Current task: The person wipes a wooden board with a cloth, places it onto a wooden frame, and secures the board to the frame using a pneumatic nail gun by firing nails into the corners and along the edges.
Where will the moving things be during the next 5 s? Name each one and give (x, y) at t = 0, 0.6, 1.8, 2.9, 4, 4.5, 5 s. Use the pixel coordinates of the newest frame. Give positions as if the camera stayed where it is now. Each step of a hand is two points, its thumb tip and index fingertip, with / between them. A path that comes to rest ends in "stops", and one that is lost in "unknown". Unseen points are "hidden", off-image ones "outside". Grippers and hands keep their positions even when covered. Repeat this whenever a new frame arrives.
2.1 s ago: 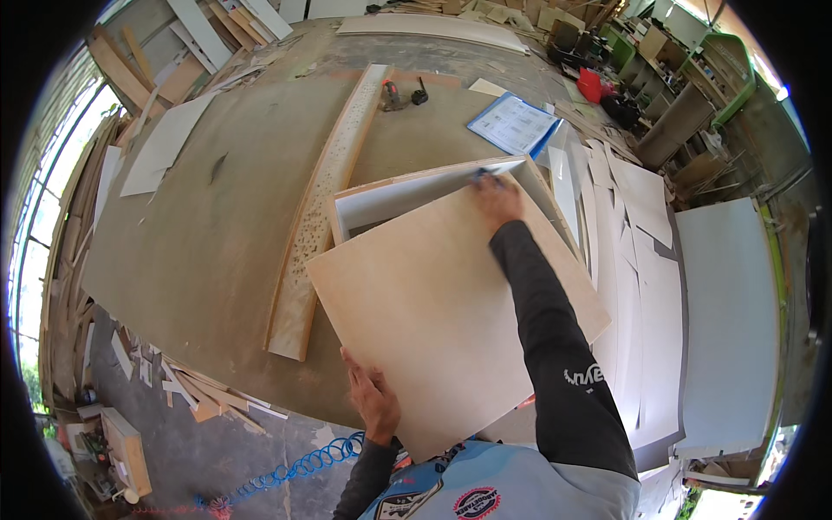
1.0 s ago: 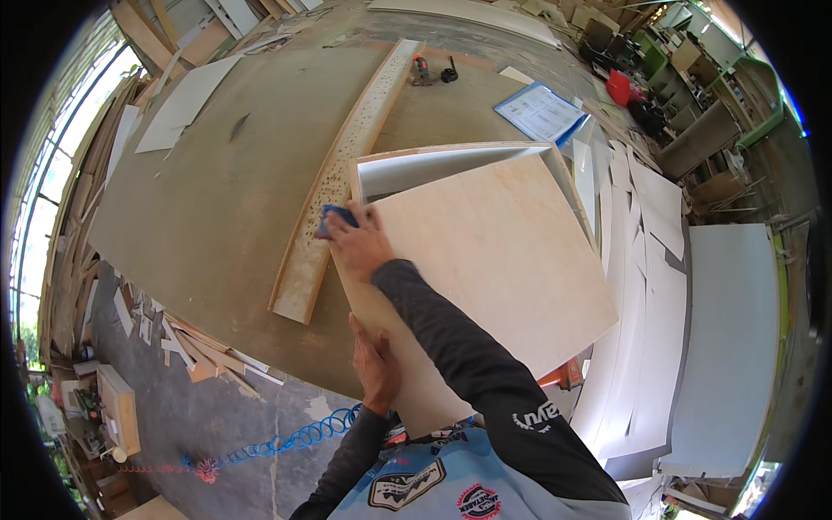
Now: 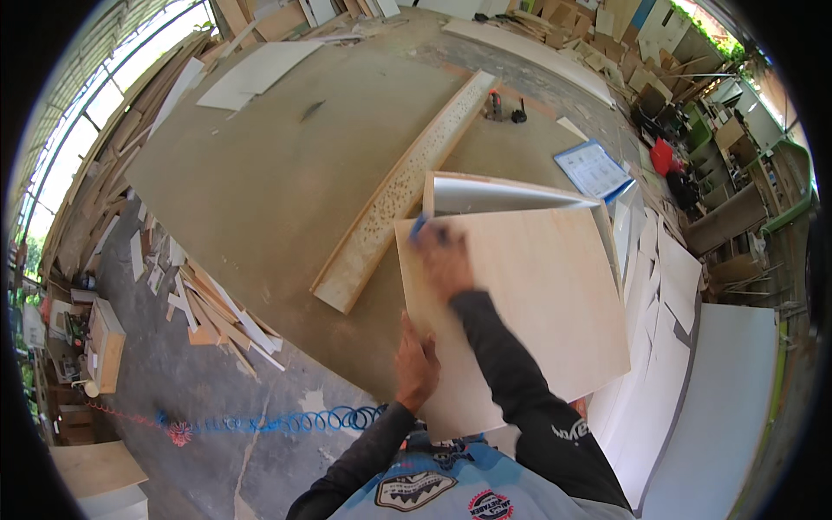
blue and maroon sandpaper pad: (426, 231) (408, 213) (418, 287) (413, 216) (414, 278) (418, 342) (427, 397)
left hand: (431, 336)/(403, 311) (435, 333)/(407, 309) (446, 347)/(420, 325) (449, 359)/(435, 345) (454, 424)/(455, 424) (456, 418)/(459, 429) (450, 417)/(453, 428)
right hand: (427, 260)/(422, 242) (401, 230)/(402, 210) (431, 309)/(413, 286) (407, 241)/(409, 231) (426, 307)/(407, 301) (445, 352)/(415, 354) (449, 394)/(424, 404)

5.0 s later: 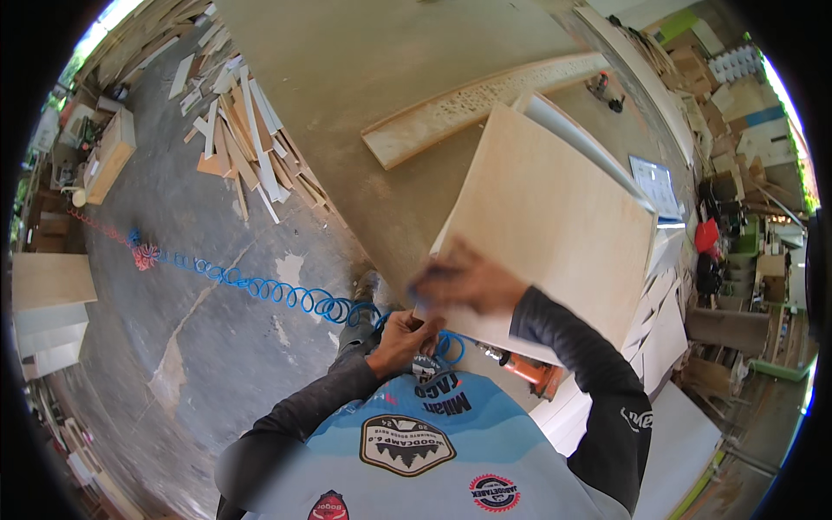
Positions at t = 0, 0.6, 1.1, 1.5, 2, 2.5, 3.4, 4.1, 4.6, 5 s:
plywood board: (546, 238) (544, 248) (539, 246) (560, 131) (451, 115) (450, 117) (425, 124) (356, 188) (350, 190) (344, 202)
blue and maroon sandpaper pad: (429, 286) (582, 333) (597, 367) (669, 278) (588, 322) (443, 255) (611, 352) (648, 209) (532, 103) (633, 192)
left hand: (440, 320)/(436, 335) (404, 229)/(410, 221) (418, 191)/(410, 197) (385, 66)/(395, 73) (344, 112)/(343, 111) (344, 104)/(342, 104) (313, 129)/(309, 128) (235, 251)/(239, 247) (236, 262)/(238, 258) (237, 284)/(241, 284)
right hand: (452, 294)/(423, 292) (579, 340)/(577, 332) (608, 372)/(604, 362) (673, 294)/(664, 274) (576, 327)/(596, 324) (440, 264)/(462, 247) (600, 349)/(613, 348) (637, 205)/(642, 199) (508, 94)/(506, 94) (619, 189)/(618, 175)

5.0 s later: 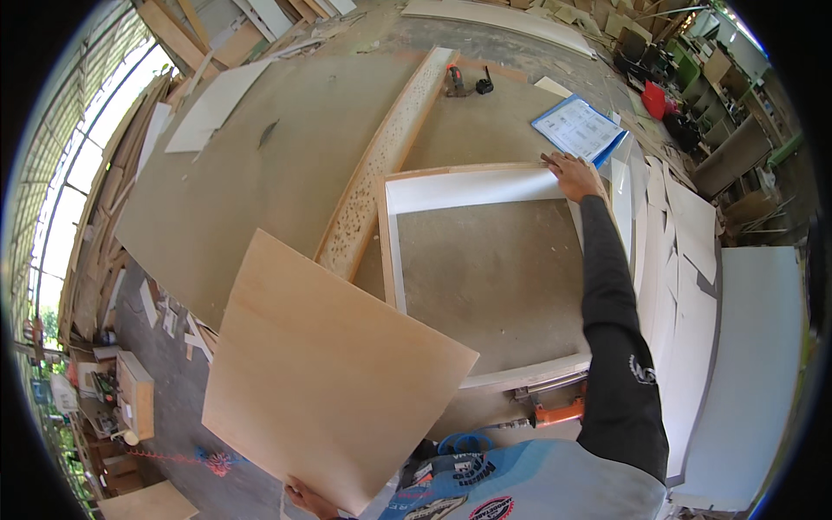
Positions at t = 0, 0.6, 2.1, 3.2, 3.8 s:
plywood board: (328, 370) (315, 380) (440, 273) (524, 282) (510, 279)
blue and maroon sandpaper pad: (559, 160) (370, 238) (582, 369) (644, 340) (628, 342)
left hand: (292, 478)/(296, 473) (292, 487)/(297, 476) (296, 320)/(303, 319) (419, 383)/(392, 348) (405, 380)/(374, 356)
right hand: (545, 170)/(535, 157) (377, 256)/(359, 242) (606, 371)/(593, 350) (657, 342)/(653, 329) (645, 343)/(637, 329)

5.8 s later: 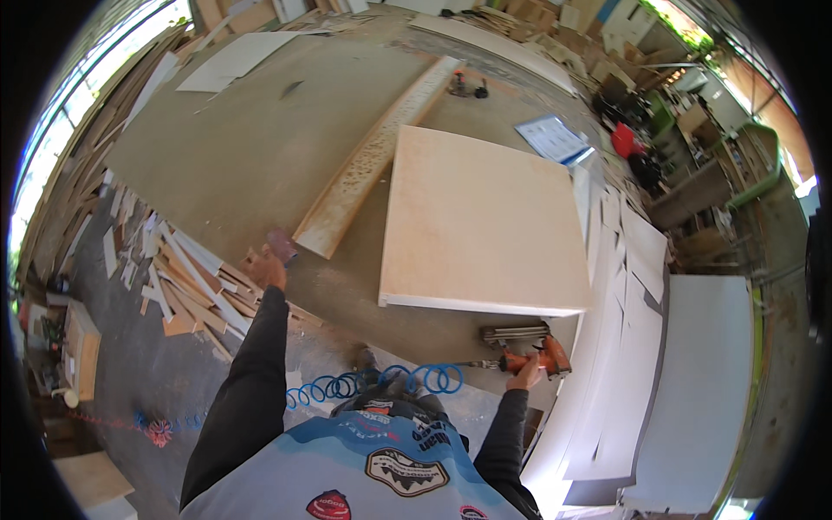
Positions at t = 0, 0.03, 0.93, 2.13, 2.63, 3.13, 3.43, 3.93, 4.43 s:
orange pneumatic nail gun: (530, 352) (530, 356) (486, 404) (211, 505) (140, 467) (109, 454) (82, 439) (75, 397) (78, 392)
left hand: (267, 246)/(249, 249) (267, 252)/(250, 254) (422, 435)/(410, 419) (200, 500)/(192, 476) (143, 466)/(136, 452) (120, 450)/(115, 447) (101, 460)/(101, 454) (88, 461)/(89, 459) unknown
right hand: (531, 352)/(530, 350) (527, 356)/(527, 354) (479, 409)/(481, 404) (214, 509)/(195, 500) (146, 466)/(134, 459) (106, 452)/(99, 449) (87, 439)/(85, 435) (80, 404)/(80, 401) (81, 399)/(83, 395)

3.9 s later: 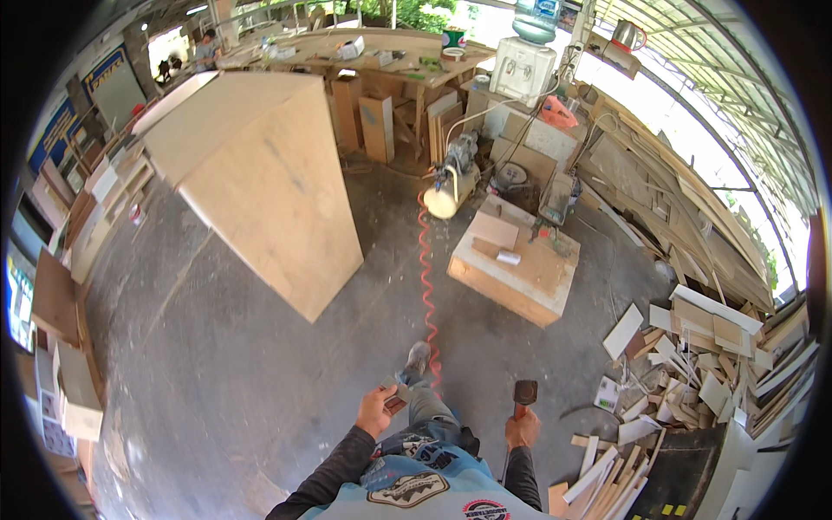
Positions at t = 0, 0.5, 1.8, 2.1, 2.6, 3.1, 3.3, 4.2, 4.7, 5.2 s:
orange pneumatic nail gun: (524, 400) (506, 347) (439, 279) (439, 281) (474, 263) (519, 274) (497, 314) outside outside outside
wide strip of nails: (397, 399) (378, 206) (430, 92) (430, 92) hidden hidden hidden hidden hidden hidden
narrow strip of nails: hidden hidden (424, 82) (423, 87) (456, 104) (549, 219) (535, 294) outside hidden hidden
left hand: (392, 388)/(395, 384) (377, 201)/(378, 201) (426, 89)/(422, 87) (427, 94)/(425, 94) (457, 100)/(455, 104) (542, 214)/(545, 217) (535, 288)/(540, 291) outside outside outside
right hand: (514, 419)/(518, 416) (496, 355)/(501, 359) (434, 276)/(435, 286) (428, 275)/(429, 284) (460, 256)/(461, 265) (516, 266)/(516, 274) (496, 300)/(493, 309) outside outside outside

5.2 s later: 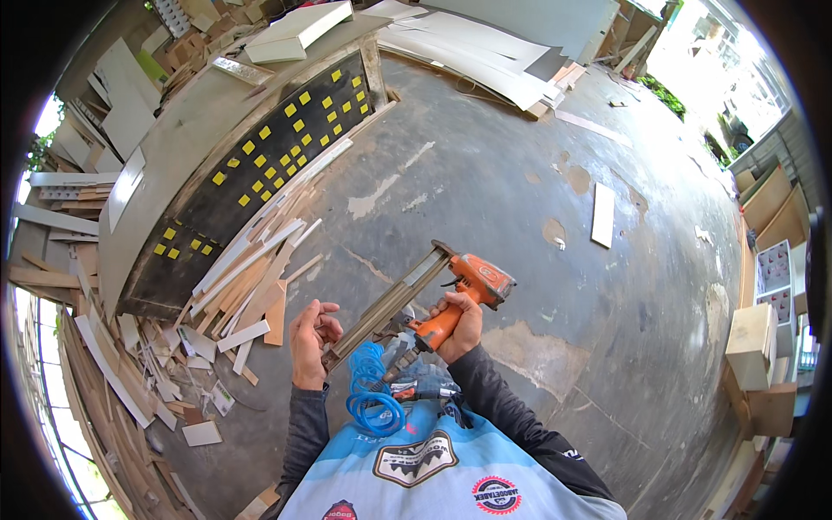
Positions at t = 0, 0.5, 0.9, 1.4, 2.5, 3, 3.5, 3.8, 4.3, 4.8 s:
orange pneumatic nail gun: (439, 296) (420, 140) (403, 94) (387, 65) (371, 19) (364, 28) (361, 10) (363, 5) (367, 10) (367, 18)
left hand: (312, 302)/(333, 308) (366, 144)/(368, 153) (385, 95)/(381, 106) (368, 71)/(368, 78) (310, 38)/(320, 36) (303, 61)/(316, 59) (319, 22)/(337, 22) (322, 13)/(340, 15) (357, 13)/(345, 14) (353, 29)/(346, 28)
right hand: (450, 293)/(448, 299) (423, 138)/(424, 142) (412, 88)/(413, 93) (393, 63)/(396, 66) (374, 21)/(374, 23) (368, 28)/(368, 30) (369, 13)/(368, 15) (373, 9)/(372, 11) (376, 12)/(373, 14) (374, 17)/(372, 19)

